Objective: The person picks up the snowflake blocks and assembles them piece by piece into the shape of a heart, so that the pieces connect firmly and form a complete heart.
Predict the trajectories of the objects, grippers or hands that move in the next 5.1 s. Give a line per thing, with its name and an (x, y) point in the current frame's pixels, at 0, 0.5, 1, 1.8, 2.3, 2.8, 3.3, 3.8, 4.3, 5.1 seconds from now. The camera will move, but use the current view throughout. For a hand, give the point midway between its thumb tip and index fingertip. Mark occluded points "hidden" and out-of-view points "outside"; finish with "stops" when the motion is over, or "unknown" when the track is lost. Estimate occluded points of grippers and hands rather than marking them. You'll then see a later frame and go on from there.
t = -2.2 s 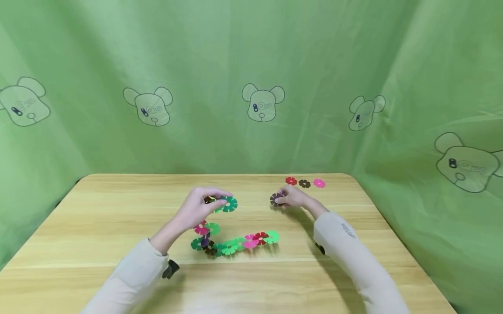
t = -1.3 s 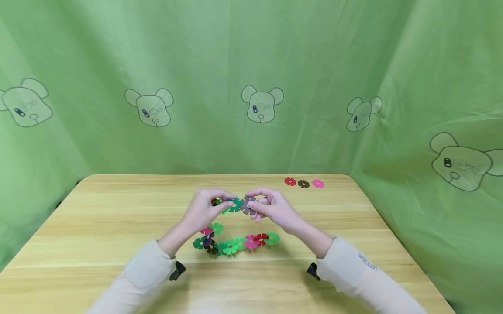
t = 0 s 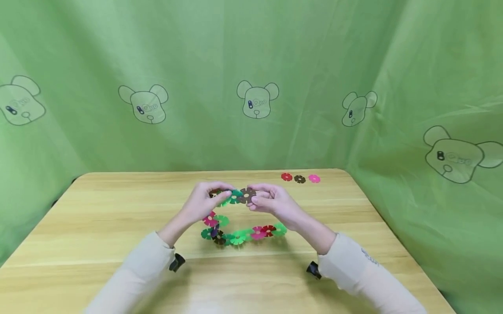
multicolored snowflake block chain: (219, 222) (220, 222) (209, 221) (206, 224) (202, 224) (204, 224) (202, 224) (203, 224) stops
brown snowflake block: (247, 196) (246, 197) (240, 197) (236, 204) (232, 204) (233, 203) (229, 200) (233, 200) (236, 200) (233, 195)
brown snowflake block: (299, 179) (299, 179) (299, 179) (300, 179) (290, 195) (291, 195) (255, 194) (247, 200) (248, 199) (245, 196)
left hand: (246, 190) (260, 195) (255, 197) (251, 203) (247, 204) (248, 203) (245, 200) (248, 201) (253, 201) (258, 191)
right hand: (263, 193) (264, 196) (286, 181) (308, 187) (306, 186) (302, 195) (267, 191) (258, 201) (262, 197) (262, 194)

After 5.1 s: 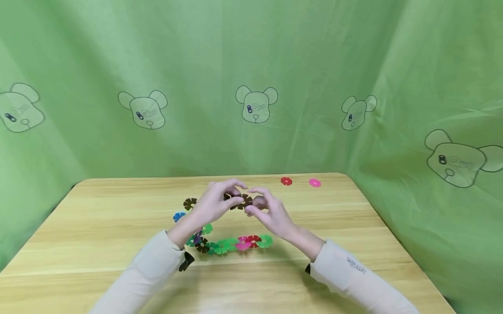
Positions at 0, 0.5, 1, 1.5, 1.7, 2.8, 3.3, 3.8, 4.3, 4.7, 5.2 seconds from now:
multicolored snowflake block chain: (206, 229) (195, 230) (195, 230) (193, 231) (193, 231) (193, 232) (193, 230) (192, 230) (192, 231) (193, 235) (198, 230)
brown snowflake block: (232, 201) (221, 202) (221, 202) (218, 202) (218, 203) (220, 204) (217, 201) (213, 198) (215, 198) stops
brown snowflake block: (244, 201) (236, 205) (236, 205) (233, 206) (233, 207) (236, 210) (233, 206) (228, 201) stops
red snowflake block: (286, 181) (286, 181) (286, 180) (282, 184) (282, 185) (283, 192) (278, 191) (257, 189) (250, 199) (246, 202) (244, 202)
left hand: (258, 195) (251, 200) (250, 200) (248, 202) (249, 202) (251, 204) (248, 201) (243, 197) (245, 197) stops
right hand: (261, 199) (293, 187) (293, 188) (293, 189) (294, 190) (294, 192) (290, 194) (270, 197) (265, 206) (260, 208) (257, 207)

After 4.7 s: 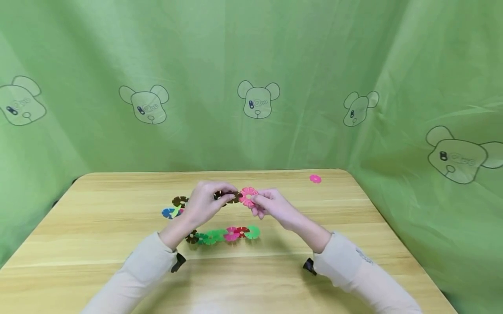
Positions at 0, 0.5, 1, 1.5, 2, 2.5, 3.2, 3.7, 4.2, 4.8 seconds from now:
multicolored snowflake block chain: (196, 229) (200, 224) (193, 230) (196, 229) (192, 226) (188, 225) (187, 225) (184, 227) stops
brown snowflake block: (233, 197) (234, 197) (230, 196) (234, 197) (228, 198) (226, 200) (224, 200) stops
red snowflake block: (248, 197) (246, 198) (244, 197) (246, 197) (242, 199) (238, 203) (236, 202) (233, 198) (231, 194) (235, 198)
pink snowflake block: (315, 179) (315, 179) (315, 179) (315, 179) (315, 179) (309, 179) (309, 187) (299, 185) (267, 188) (252, 197)
left hand: (249, 193) (249, 193) (250, 194) (260, 196) (252, 199) (249, 203) (250, 202) (248, 198) (248, 195) (252, 199)
right hand: (261, 203) (258, 202) (259, 194) (261, 193) (312, 185) (319, 188) (320, 188) (309, 185) (277, 186) (263, 198)

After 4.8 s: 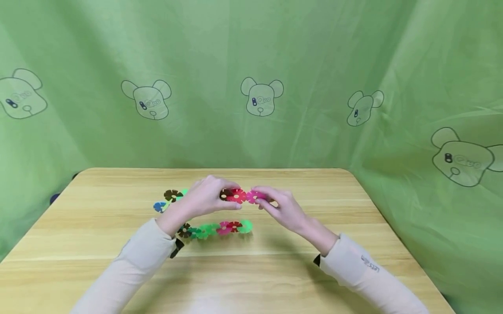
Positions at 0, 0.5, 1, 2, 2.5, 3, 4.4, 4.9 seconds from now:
multicolored snowflake block chain: (187, 227) (191, 227) (198, 200) (232, 98) (232, 96) (237, 96) (233, 96) (238, 97)
brown snowflake block: hidden hidden (238, 183) (283, 133) (272, 149) (267, 155) (270, 147) (272, 146)
brown snowflake block: (225, 194) (230, 197) (247, 185) (283, 147) (264, 162) (260, 168) (264, 161) (265, 162)
red snowflake block: (237, 196) (241, 199) (260, 188) (284, 161) (261, 177) (254, 180) (258, 174) (259, 174)
pink snowflake block: (255, 196) (256, 199) (276, 193) (284, 177) (254, 192) (250, 195) (254, 186) (253, 189)
left hand: (254, 198) (258, 200) (262, 182) (230, 163) (228, 161) (235, 167) (235, 163) (242, 163)
right hand: (265, 197) (262, 201) (278, 191) (292, 166) (272, 183) (264, 192) (271, 176) (277, 171)

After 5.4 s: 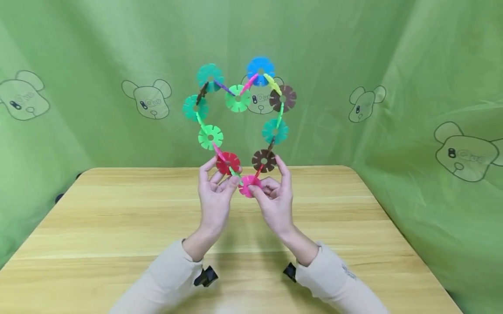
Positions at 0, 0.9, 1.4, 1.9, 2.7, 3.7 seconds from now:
multicolored snowflake block chain: (237, 99) (229, 98) (229, 101) (248, 110) (246, 161) (241, 181)
brown snowflake block: (270, 147) (262, 144) (266, 143) (272, 154) (264, 185) (257, 198)
brown snowflake block: (264, 161) (258, 158) (261, 158) (264, 167) (260, 194) (253, 204)
red snowflake block: (257, 175) (252, 172) (255, 171) (256, 178) (255, 200) (249, 210)
pink snowflake block: (249, 186) (244, 185) (245, 183) (246, 188) (248, 210) (243, 219)
left hand: (243, 164) (237, 160) (240, 162) (245, 165) (249, 184) (245, 197)
right hand: (276, 171) (269, 168) (270, 167) (277, 169) (269, 188) (262, 199)

